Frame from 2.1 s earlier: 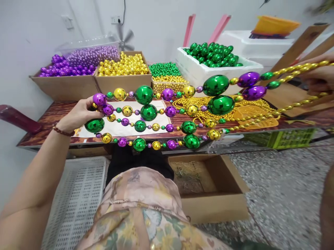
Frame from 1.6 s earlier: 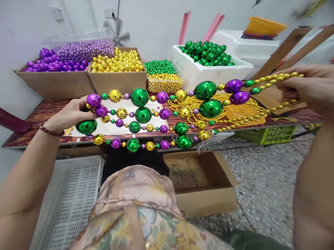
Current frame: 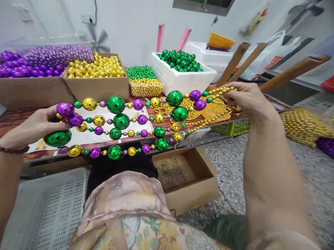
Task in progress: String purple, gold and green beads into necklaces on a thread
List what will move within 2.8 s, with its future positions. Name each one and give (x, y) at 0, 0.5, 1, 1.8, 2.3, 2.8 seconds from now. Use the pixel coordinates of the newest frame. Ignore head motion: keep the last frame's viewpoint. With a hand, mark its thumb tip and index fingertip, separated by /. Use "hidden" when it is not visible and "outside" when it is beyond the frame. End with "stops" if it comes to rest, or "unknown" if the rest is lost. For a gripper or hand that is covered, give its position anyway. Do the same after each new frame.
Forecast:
purple, gold and green bead necklace: (119, 113) (117, 113) (120, 115) (190, 70) (170, 114) (144, 113)
purple, gold and green bead necklace: (116, 143) (115, 144) (119, 145) (171, 148) (181, 167) (157, 175)
left hand: (77, 125)/(76, 113) (72, 125)/(71, 112) (80, 128)/(80, 117) (133, 152)/(137, 144) outside/(164, 36) unknown
right hand: (222, 96)/(218, 92) (219, 98)/(215, 94) (229, 90)/(223, 85) unknown

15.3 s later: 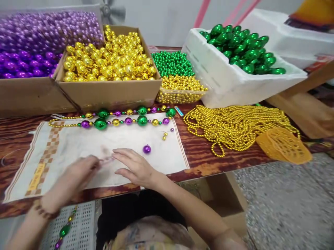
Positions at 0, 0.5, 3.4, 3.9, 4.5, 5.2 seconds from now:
small pink thread scraps: (106, 160) (181, 135) hidden (176, 125) stops
right hand: (115, 173)/(111, 161) (183, 137)/(178, 134) unknown

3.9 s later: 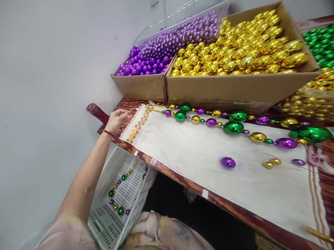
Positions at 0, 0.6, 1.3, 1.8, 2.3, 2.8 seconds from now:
left hand: (130, 113)/(128, 114) (287, 190)/(265, 186) (278, 191)/(265, 192) (279, 184)/(267, 188) (298, 202)/(283, 204) (292, 200)/(278, 195)

